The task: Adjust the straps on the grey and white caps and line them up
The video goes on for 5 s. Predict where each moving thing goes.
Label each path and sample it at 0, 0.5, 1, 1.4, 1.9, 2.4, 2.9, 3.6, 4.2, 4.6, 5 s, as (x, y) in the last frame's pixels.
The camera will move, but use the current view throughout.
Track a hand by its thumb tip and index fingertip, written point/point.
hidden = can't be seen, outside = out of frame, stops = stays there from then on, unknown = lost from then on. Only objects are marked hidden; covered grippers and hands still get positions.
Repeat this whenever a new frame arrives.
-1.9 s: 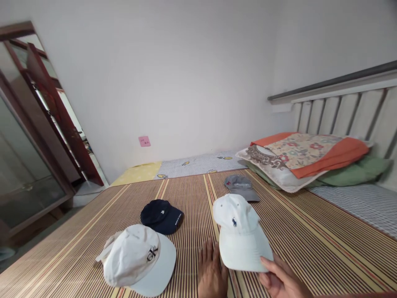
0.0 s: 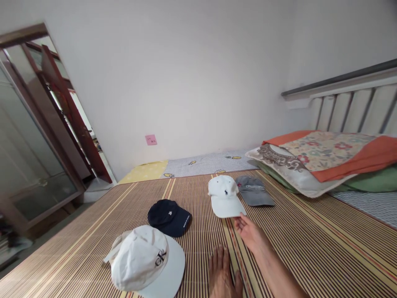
right hand: (237, 213)/(240, 213) (232, 202)/(231, 203) (233, 200)/(231, 201) (232, 202)/(231, 203) (234, 201)/(232, 202) (233, 204)/(233, 205) (240, 206)/(240, 206) (255, 199)/(255, 200) (253, 199)/(253, 200) (252, 227)/(251, 219) (257, 248)/(258, 233)

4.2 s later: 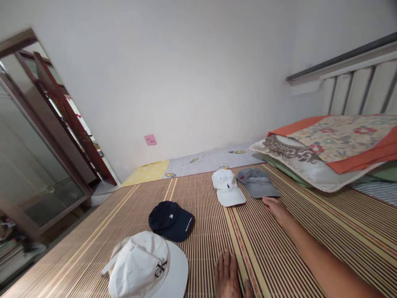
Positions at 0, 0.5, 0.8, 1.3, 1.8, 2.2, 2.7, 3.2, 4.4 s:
left hand: (245, 275)/(232, 253) (245, 276)/(233, 253) (243, 277)/(232, 253) (247, 295)/(235, 262) outside/(234, 267) outside/(234, 267) outside/(234, 267) outside/(235, 266) (183, 222)/(187, 222)
right hand: (260, 197)/(261, 198) (261, 228)/(259, 219) (268, 252)/(268, 234) (278, 279)/(274, 253) (278, 283)/(275, 256) (279, 282)/(275, 255) (279, 283)/(276, 256) (280, 284)/(277, 256) outside/(281, 274)

